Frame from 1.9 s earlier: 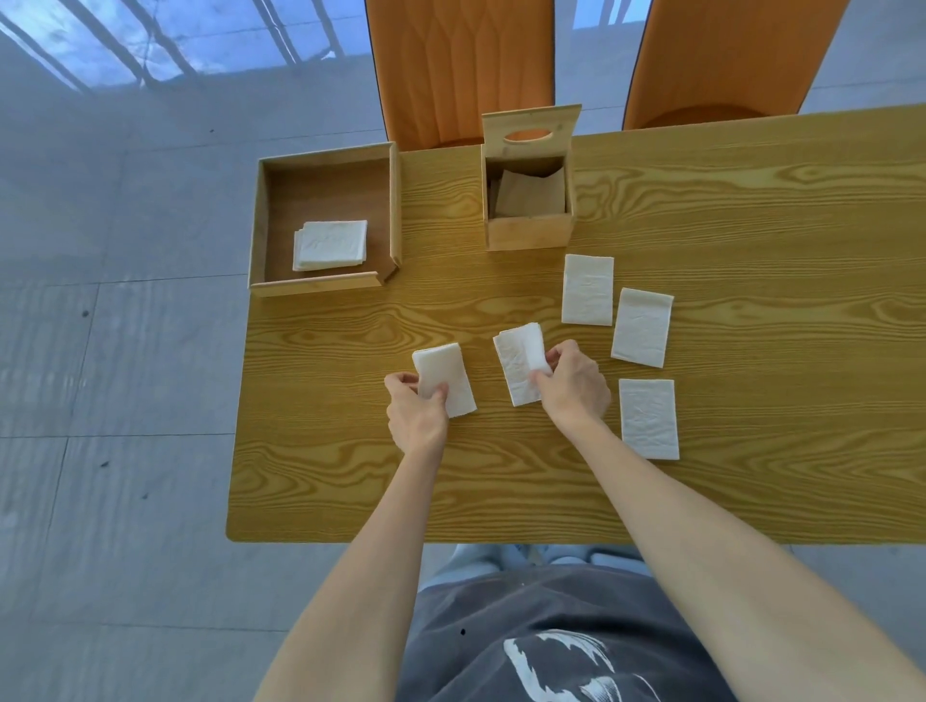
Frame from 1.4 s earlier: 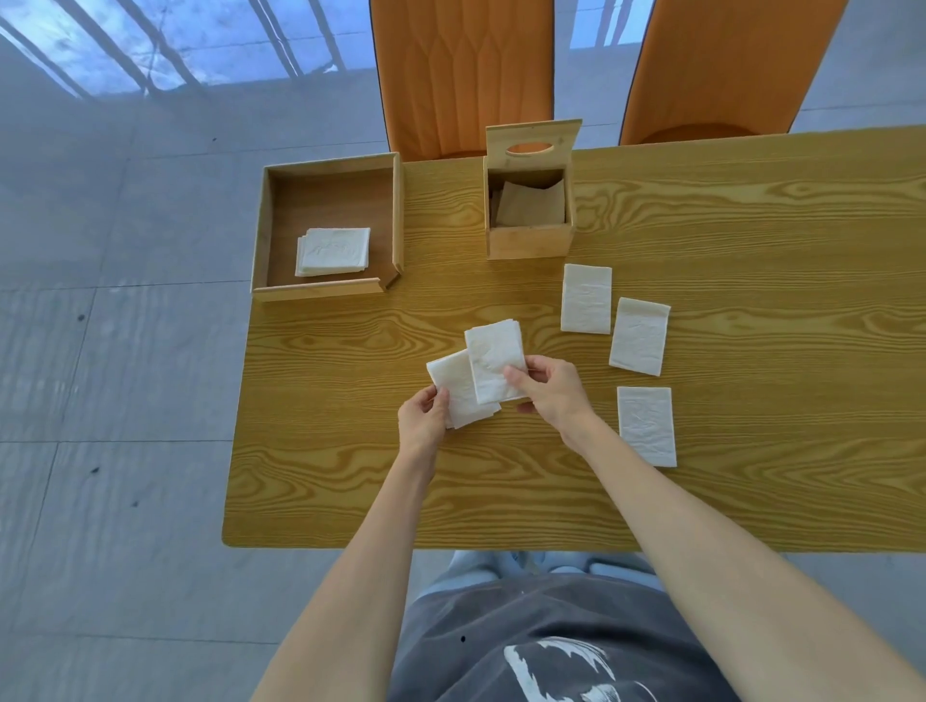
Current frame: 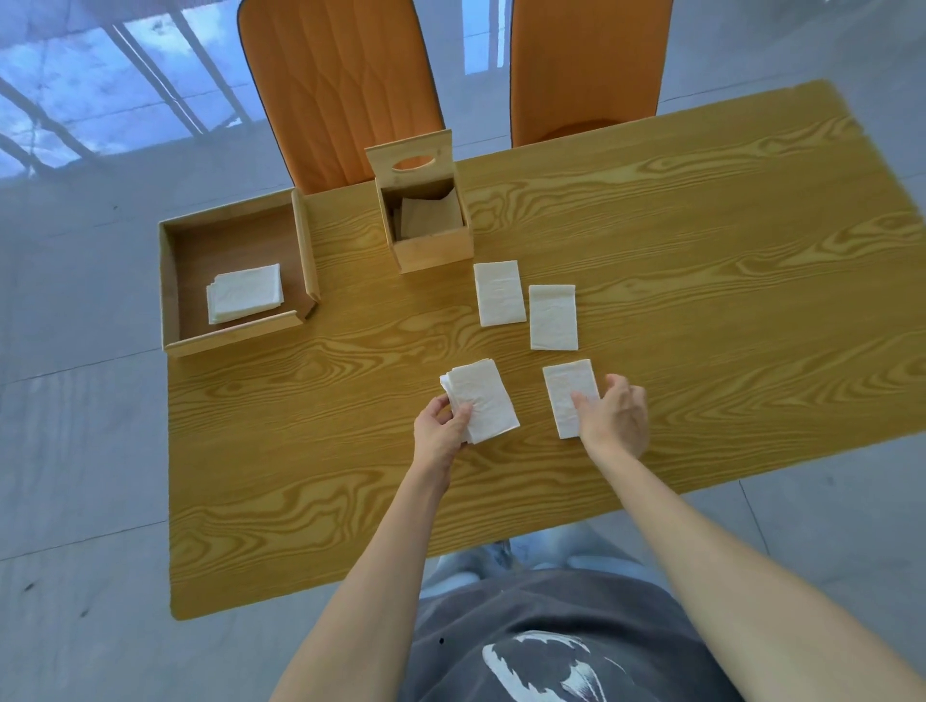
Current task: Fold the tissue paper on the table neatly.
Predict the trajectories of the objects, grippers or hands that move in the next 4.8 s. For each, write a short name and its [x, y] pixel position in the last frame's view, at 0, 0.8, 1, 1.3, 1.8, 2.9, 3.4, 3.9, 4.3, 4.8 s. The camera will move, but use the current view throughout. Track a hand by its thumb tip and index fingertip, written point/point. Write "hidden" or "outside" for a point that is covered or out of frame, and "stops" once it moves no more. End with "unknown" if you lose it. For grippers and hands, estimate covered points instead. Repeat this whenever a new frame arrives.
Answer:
folded white tissue: [472, 404] [473, 408] [468, 409] [467, 407] [472, 389] [467, 387] [463, 389] [466, 379] [455, 371] [441, 365]
folded white tissue: [573, 398] [551, 382] [518, 389] [488, 398] [486, 383] [482, 381] hidden hidden hidden hidden
folded white tissue: [553, 317] [553, 317] [553, 317] [553, 317] [553, 317] [563, 322] [482, 371] [480, 370] [468, 364] [454, 357]
left hand: [471, 403]/[461, 396] [464, 406]/[464, 401] [461, 401]/[466, 400] [471, 397]/[468, 399] [476, 386]/[464, 382] [468, 386]/[460, 382] [458, 374]/[463, 380] [475, 380]/[458, 375] [459, 369]/[441, 366] [443, 364]/[429, 361]
right hand: [580, 393]/[614, 381] [564, 385]/[563, 383] [527, 391]/[530, 383] [497, 397]/[499, 391] [521, 355]/[529, 355] [562, 338]/[579, 330] [489, 381]/[500, 363] [483, 379]/[504, 356] [507, 297]/[529, 298] [497, 300]/[524, 299]

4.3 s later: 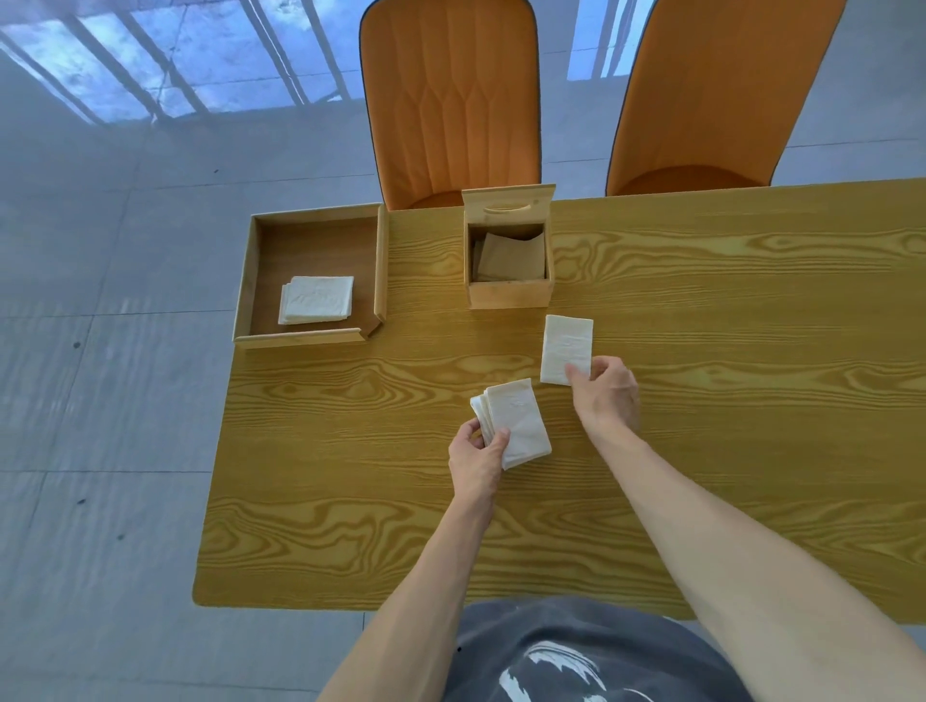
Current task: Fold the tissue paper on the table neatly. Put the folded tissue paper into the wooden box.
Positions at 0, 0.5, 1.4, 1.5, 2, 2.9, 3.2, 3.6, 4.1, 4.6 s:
folded white tissue: [503, 427] [491, 418] [486, 419] [485, 420] [494, 421] [516, 415] [513, 375] [508, 247] stops
folded white tissue: [567, 349] [563, 347] [513, 401] [511, 407] [508, 414] hidden hidden hidden hidden hidden
left hand: [509, 427]/[490, 418] [493, 418]/[479, 410] [481, 411]/[481, 413] [485, 410]/[483, 413] [510, 424]/[500, 417] [499, 427]/[496, 406] [491, 373]/[489, 363] [484, 221]/[474, 220] [478, 231]/[472, 236] [482, 230]/[454, 224]
right hand: [574, 361]/[596, 365] [562, 360]/[591, 363] [534, 411]/[537, 405] [529, 416]/[532, 413] [513, 426]/[525, 418] [533, 424]/[532, 406] [538, 379]/[540, 362] [543, 234]/[548, 223] [532, 228]/[544, 229] [539, 239]/[567, 222]

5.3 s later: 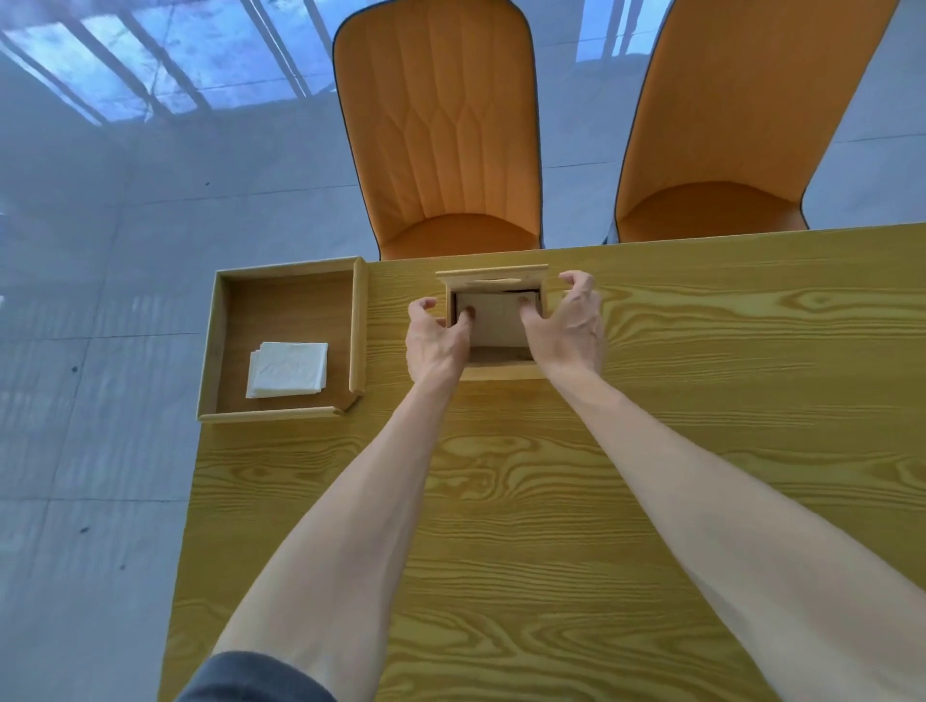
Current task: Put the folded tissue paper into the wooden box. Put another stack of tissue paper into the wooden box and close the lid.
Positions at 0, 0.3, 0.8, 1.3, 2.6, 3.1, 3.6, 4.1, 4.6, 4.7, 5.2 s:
stack of white tissues: [288, 369] [288, 369] [288, 369] [282, 367] [292, 364] [471, 334] [492, 327] stops
left hand: [465, 306]/[431, 298] [372, 340]/[364, 337] [250, 344]/[228, 341] [248, 355]/[220, 344] [264, 362]/[261, 350] [436, 327]/[436, 328] [456, 303]/[449, 310] [456, 308]/[429, 297] [412, 285]/[412, 283] [391, 259]/[408, 270] [441, 296]/[433, 289]
right hand: [524, 297]/[566, 278] [509, 338]/[533, 317] [295, 347]/[314, 324] [302, 362]/[303, 371] [304, 358]/[308, 350] [502, 329]/[516, 320] [525, 309]/[531, 310] [526, 305]/[555, 289] [574, 258]/[578, 253] [577, 227]/[563, 244] [525, 284]/[540, 272]

